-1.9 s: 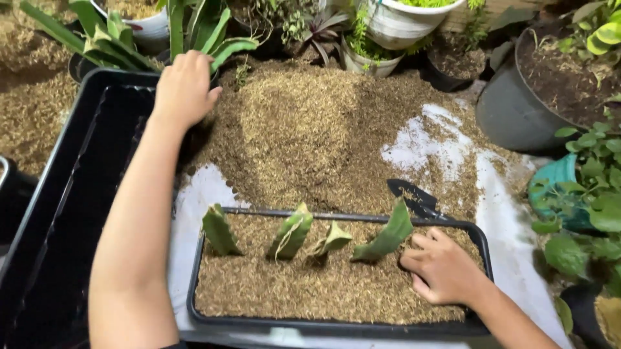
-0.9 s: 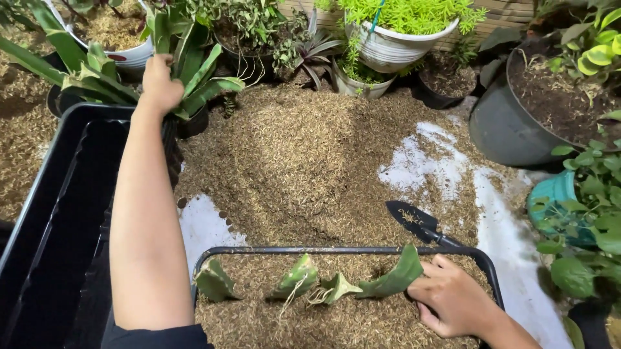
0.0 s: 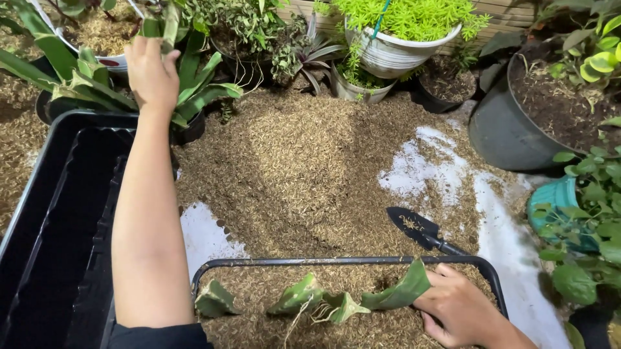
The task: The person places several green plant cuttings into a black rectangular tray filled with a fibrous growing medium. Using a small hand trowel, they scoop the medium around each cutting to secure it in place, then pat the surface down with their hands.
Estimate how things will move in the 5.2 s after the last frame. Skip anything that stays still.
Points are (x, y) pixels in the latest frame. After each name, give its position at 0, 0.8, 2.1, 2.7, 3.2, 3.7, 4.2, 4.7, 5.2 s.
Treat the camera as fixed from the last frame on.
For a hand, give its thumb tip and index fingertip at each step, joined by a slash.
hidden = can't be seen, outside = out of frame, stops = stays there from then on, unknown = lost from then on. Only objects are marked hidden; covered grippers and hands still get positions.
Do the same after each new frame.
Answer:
short green cactus cutting: hidden hidden (256, 91) (333, 186) (505, 238) (425, 279) (448, 295) (449, 296) (452, 301)
left hand: (176, 47)/(162, 44) (149, 91)/(103, 57) (266, 90)/(276, 79) (338, 199)/(349, 176) (232, 194)/(242, 178) outside outside/(452, 301) (430, 311)/(452, 288) (432, 326)/(451, 290)
right hand: (425, 315)/(424, 315) (425, 312)/(422, 314) (419, 311)/(422, 315) (351, 224)/(348, 193) (460, 270)/(458, 235) (416, 302)/(408, 299) (424, 313)/(416, 304) (492, 251)/(476, 240) (440, 249)/(443, 234)

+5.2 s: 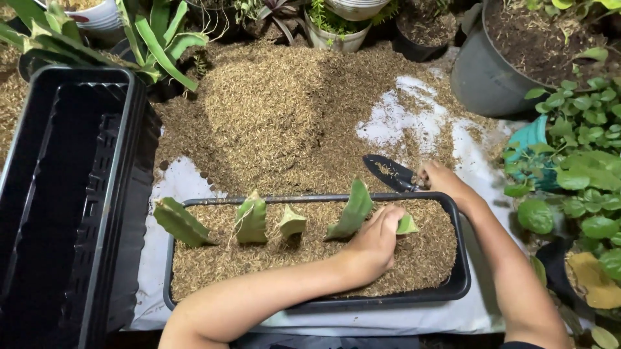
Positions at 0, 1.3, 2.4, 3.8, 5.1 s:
short green cactus cutting: (405, 225) (409, 227) (413, 227) (407, 220) (412, 213)
black hand trowel: (393, 174) (395, 163) (413, 156) (441, 195) (429, 295)
left hand: (386, 248)/(404, 215) (385, 248)/(406, 215) (384, 241)/(411, 213) (374, 248)/(405, 208) (377, 232)/(404, 204)
right hand: (414, 193)/(418, 179) (420, 163)/(432, 181) (442, 170)/(448, 183) (470, 196)/(466, 222) (455, 320)/(469, 303)

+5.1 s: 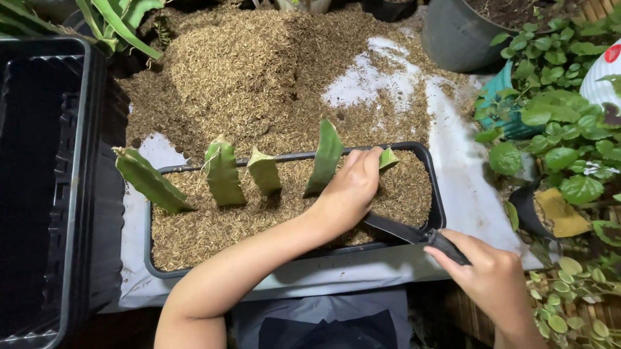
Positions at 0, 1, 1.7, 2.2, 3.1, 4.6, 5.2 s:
short green cactus cutting: (387, 159) (386, 162) (375, 174) stops
black hand trowel: (408, 234) (438, 217) (407, 163) (386, 152) (388, 114) (502, 96) (382, 126)
left hand: (355, 181)/(377, 149) (348, 186)/(377, 149) (377, 263)/(369, 215) (373, 256)/(352, 200) (374, 257)/(353, 197) (416, 256)/(405, 200) (409, 264)/(413, 213)
right hand: (433, 255)/(445, 237) (479, 235)/(481, 214) (441, 173)/(439, 158) (419, 150)/(414, 139) (360, 153)/(350, 141) (469, 142)/(467, 134) (436, 144)/(429, 139)

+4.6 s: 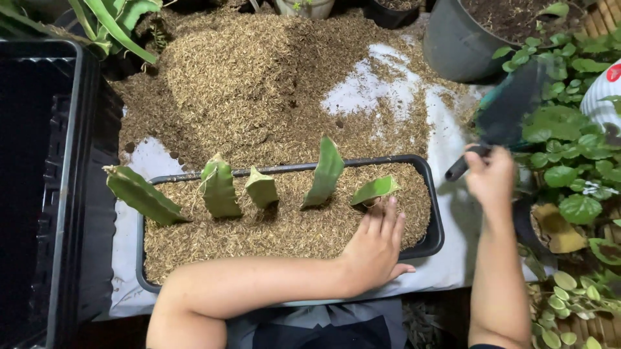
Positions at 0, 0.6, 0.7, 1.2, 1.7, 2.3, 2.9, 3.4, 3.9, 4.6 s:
black hand trowel: (505, 111) (387, 137) stops
left hand: (414, 272)/(405, 214) (407, 280)/(412, 228) (404, 284)/(410, 232) (395, 285)/(407, 243) (385, 270)/(411, 250) (385, 268)/(408, 249) (385, 267)/(407, 247) (349, 296)/(366, 261) (95, 219)/(113, 215) (140, 233)/(157, 219)
right hand: (469, 155)/(468, 147) (436, 157)/(430, 151) (452, 161)/(443, 147) (421, 210)/(395, 189) (293, 167)/(269, 153) (250, 181)/(222, 178) (288, 176)/(262, 172) (357, 165)/(332, 169) (406, 200)/(385, 179) (426, 223)/(404, 207)

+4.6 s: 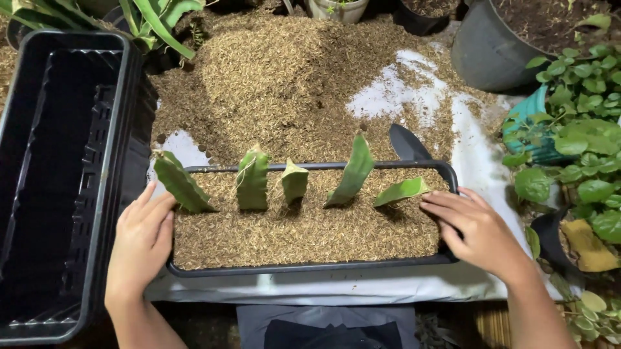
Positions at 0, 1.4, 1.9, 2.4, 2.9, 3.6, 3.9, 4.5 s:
left hand: (165, 215)/(181, 203) (429, 272)/(428, 218) (428, 271)/(426, 220) (426, 273)/(423, 217) (424, 276)/(421, 220) (427, 278)/(423, 220) (391, 294)/(396, 232) (70, 78)/(47, 62)
right hand: (444, 225)/(422, 208) (431, 222)/(429, 217) (433, 218)/(420, 207) stops

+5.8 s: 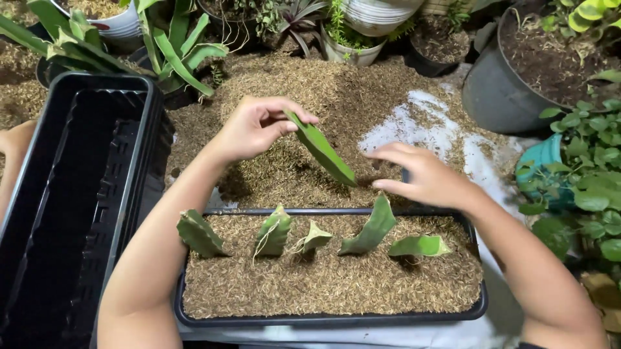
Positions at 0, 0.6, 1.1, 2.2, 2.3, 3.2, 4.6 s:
long green cactus cutting: (321, 148) (470, 127) (480, 233) (488, 240) (494, 243) (497, 244) (504, 246)
black hand trowel: (408, 175) (408, 175) (408, 175) (408, 175) (408, 175) (408, 175) (430, 148)
left hand: (295, 126)/(308, 123) (224, 126)/(223, 93) (129, 291)/(108, 301) (496, 253)/(495, 231) (499, 254)/(499, 233) (493, 253)/(503, 233) (496, 252)/(504, 237)
right hand: (376, 185)/(369, 159) (428, 161)/(436, 131) (448, 248)/(447, 236) (474, 297)/(478, 263) (462, 309)/(469, 278) (436, 328)/(432, 311) (436, 176)/(448, 168)

